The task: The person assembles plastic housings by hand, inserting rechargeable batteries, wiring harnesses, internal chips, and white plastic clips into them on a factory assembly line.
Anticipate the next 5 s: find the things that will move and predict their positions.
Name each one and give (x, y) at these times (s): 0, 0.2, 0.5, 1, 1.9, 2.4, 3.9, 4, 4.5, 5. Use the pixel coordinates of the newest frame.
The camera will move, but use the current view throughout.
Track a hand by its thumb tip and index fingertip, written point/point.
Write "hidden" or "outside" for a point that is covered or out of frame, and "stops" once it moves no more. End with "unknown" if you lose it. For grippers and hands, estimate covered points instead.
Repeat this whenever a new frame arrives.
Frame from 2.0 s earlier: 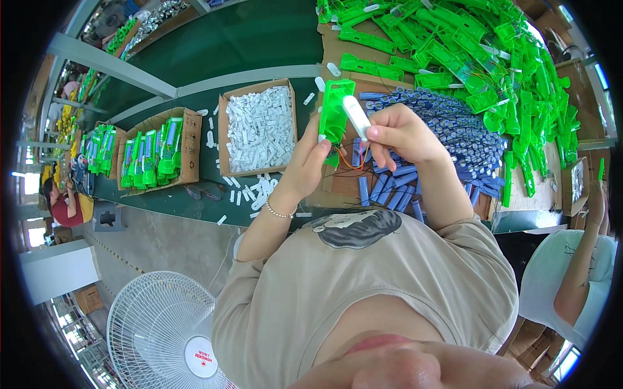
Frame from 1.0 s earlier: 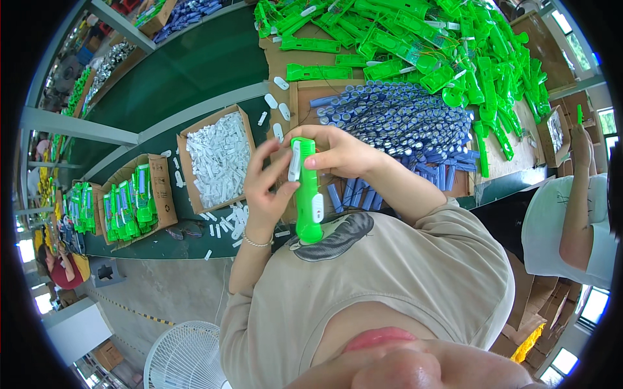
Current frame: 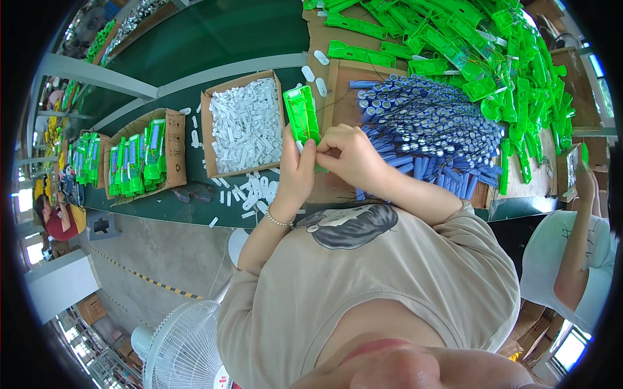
green plastic housing: (304, 121) (296, 126) (296, 124) (310, 120) (293, 141) (210, 181) (277, 143) (277, 143) (288, 154) (129, 151)
blue cylindrical battery: hidden hidden hidden (319, 120) (294, 138) (202, 175) (280, 143) (281, 143) (289, 148) (128, 144)
small white plastic clip: hidden hidden hidden hidden hidden hidden (276, 121) (276, 119) (287, 112) (126, 130)
left hand: (312, 140)/(304, 119) (300, 135)/(304, 120) (303, 135)/(303, 115) (320, 144)/(305, 108) (300, 156)/(293, 130) (213, 182)/(207, 166) (290, 155)/(279, 141) (292, 157)/(279, 142) (300, 168)/(292, 141) (142, 146)/(125, 145)
right hand: (321, 154)/(326, 149) (352, 74)/(351, 70) (359, 77)/(357, 73) (323, 120)/(321, 100) (292, 139)/(299, 91) (230, 114)/(231, 107) (290, 123)/(287, 115) (289, 121)/(288, 114) (288, 119)/(292, 123) (317, 91)/(312, 84)

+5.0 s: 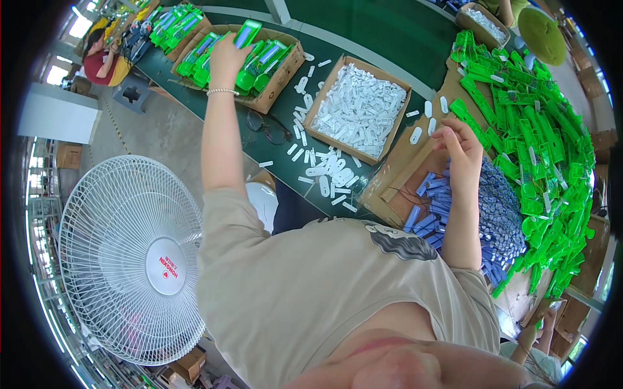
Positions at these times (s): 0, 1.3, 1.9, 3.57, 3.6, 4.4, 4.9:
green plastic housing: (238, 43) (277, 58) stops
green plastic housing: hidden (530, 172) (463, 163) (410, 80) (410, 80) (447, 153) (446, 173)
blue cylindrical battery: (242, 37) (281, 51) stops
white wired lamp module: hidden hidden (497, 198) (445, 177) (442, 177) (474, 167) (461, 149)
left hand: (255, 49)/(240, 36) (424, 191)/(436, 178) (451, 163)/(451, 141) (419, 103)/(392, 62) (419, 104)/(394, 63) (430, 163)/(445, 135) (430, 190)/(441, 158)
right hand: (446, 130)/(443, 122) (526, 189)/(530, 187) (455, 174)/(479, 156) (439, 176)/(440, 153) (439, 176)/(439, 155) (478, 180)/(462, 188) (460, 170)/(464, 158)

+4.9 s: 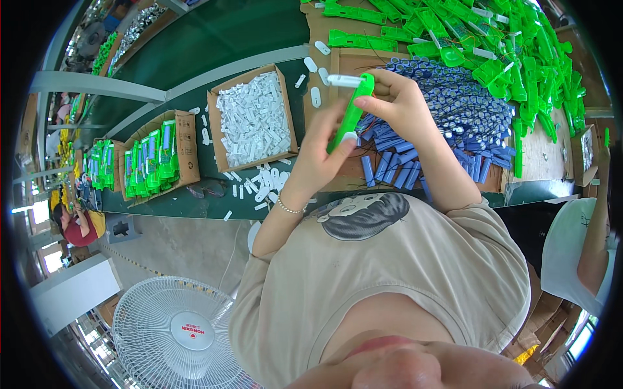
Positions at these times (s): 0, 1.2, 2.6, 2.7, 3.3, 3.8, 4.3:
green plastic housing: (351, 115) (308, 114) (319, 116) (324, 118) (330, 128) (237, 153) (220, 164)
blue cylindrical battery: hidden hidden (349, 113) (342, 115) (334, 125) (229, 146) (213, 158)
left hand: (350, 142)/(339, 104) (320, 130)/(309, 104) (328, 133)/(321, 109) (335, 135)/(329, 110) (342, 146)/(333, 116) (252, 145)/(247, 129) (235, 154)/(230, 140)
right hand: (358, 101)/(359, 84) (327, 141)/(332, 138) (354, 107)/(352, 86) (348, 112)/(350, 93) (337, 120)/(343, 84) (281, 96)/(278, 89) (259, 125)/(256, 120)

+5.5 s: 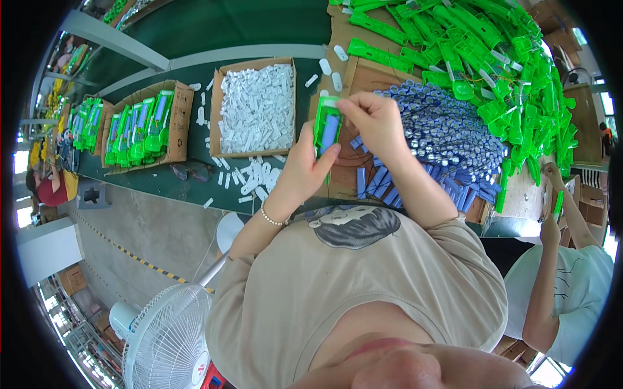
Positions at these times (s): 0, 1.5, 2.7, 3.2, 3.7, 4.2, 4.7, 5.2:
green plastic housing: (326, 130) (160, 108) stops
green plastic housing: hidden hidden (453, 55) (308, 109) (256, 87) (329, 114) (337, 110) (350, 125)
blue cylindrical battery: (329, 133) (159, 101) stops
white wired lamp module: hidden hidden hidden hidden (370, 118) (372, 81) (362, 100) (360, 93)
small white plastic clip: (330, 103) (163, 86) hidden hidden hidden hidden hidden hidden
left hand: (337, 149)/(328, 129) (166, 111)/(152, 106) (324, 154)/(326, 128) (317, 135)/(322, 99) (258, 102)/(262, 78) (321, 113)/(338, 97) (335, 126)/(343, 105) (351, 139)/(354, 114)
right hand: (340, 108)/(343, 116) (407, 93)/(401, 86) (455, 82)/(471, 76) (326, 165)/(345, 103) (365, 123)/(365, 111) (380, 88)/(374, 77) (375, 99)/(374, 100) (363, 105)/(369, 94)

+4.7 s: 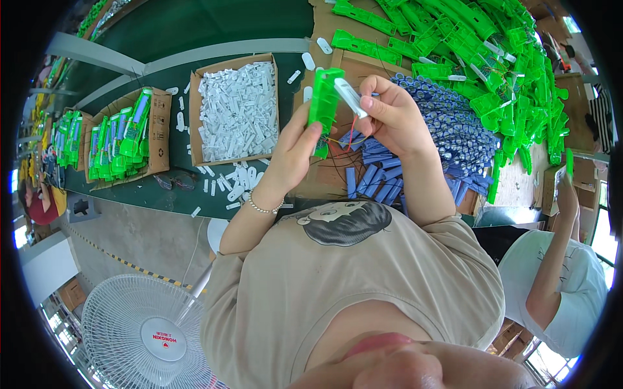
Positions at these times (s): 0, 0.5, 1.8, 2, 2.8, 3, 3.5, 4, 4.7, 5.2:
green plastic housing: (323, 109) (338, 124) (332, 123) (320, 111) (309, 125) (309, 128) (310, 126) (316, 124) (269, 147) (222, 154)
blue cylindrical battery: hidden hidden hidden hidden hidden (367, 90) (357, 72) (321, 123) (268, 142) (216, 148)
left hand: (321, 126)/(329, 103) (339, 139)/(341, 111) (340, 154)/(329, 111) (323, 142)/(315, 109) (310, 141)/(314, 118) (313, 144)/(315, 118) (316, 150)/(315, 118) (321, 147)/(317, 115) (276, 155)/(271, 138) (227, 158)/(227, 147)
right hand: (364, 98)/(363, 98) (351, 103)/(357, 90) (343, 119)/(345, 100) (333, 129)/(335, 128) (377, 83)/(366, 73) (372, 89)/(360, 79) (366, 76)/(364, 57) (323, 120)/(329, 103) (262, 121)/(261, 103) (247, 77)/(247, 77)

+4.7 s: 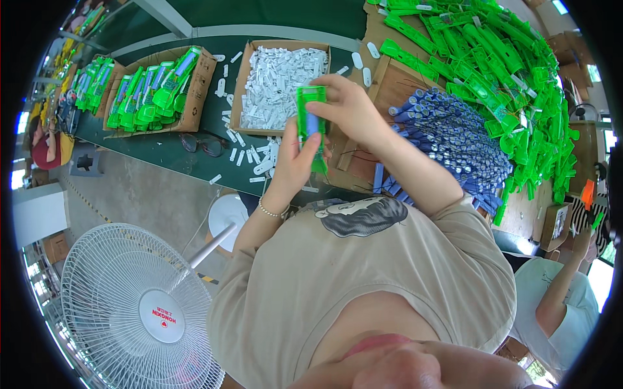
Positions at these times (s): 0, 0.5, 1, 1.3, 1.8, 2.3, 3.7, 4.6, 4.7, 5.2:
green plastic housing: (312, 125) (265, 122) (277, 97) (276, 93) (334, 106) (338, 120) (141, 87) hidden hidden hidden
green plastic housing: hidden hidden hidden hidden hidden hidden hidden (491, 96) (456, 90) (321, 61)
blue cylindrical battery: (312, 121) (260, 114) (269, 86) (276, 95) (337, 109) (341, 118) (143, 79) hidden hidden hidden
small white plastic clip: hidden hidden (300, 97) (312, 101) (342, 80) (350, 84) hidden hidden hidden hidden
left hand: (318, 134)/(315, 119) (269, 127)/(270, 117) (293, 96)/(287, 89) (305, 103)/(290, 90) (341, 128)/(329, 105) (345, 143)/(340, 115) (145, 94)/(133, 90) (361, 144)/(367, 107) (379, 128)/(382, 80) (329, 83)/(330, 53)
right hand: (314, 99)/(314, 84) (298, 60)/(297, 61) (308, 101)/(301, 92) (326, 105)/(324, 103) (353, 85)/(354, 89) (352, 91)/(354, 96) (473, 108)/(477, 92) (486, 91)/(504, 81) (456, 100)/(481, 80) (345, 149)/(330, 112)

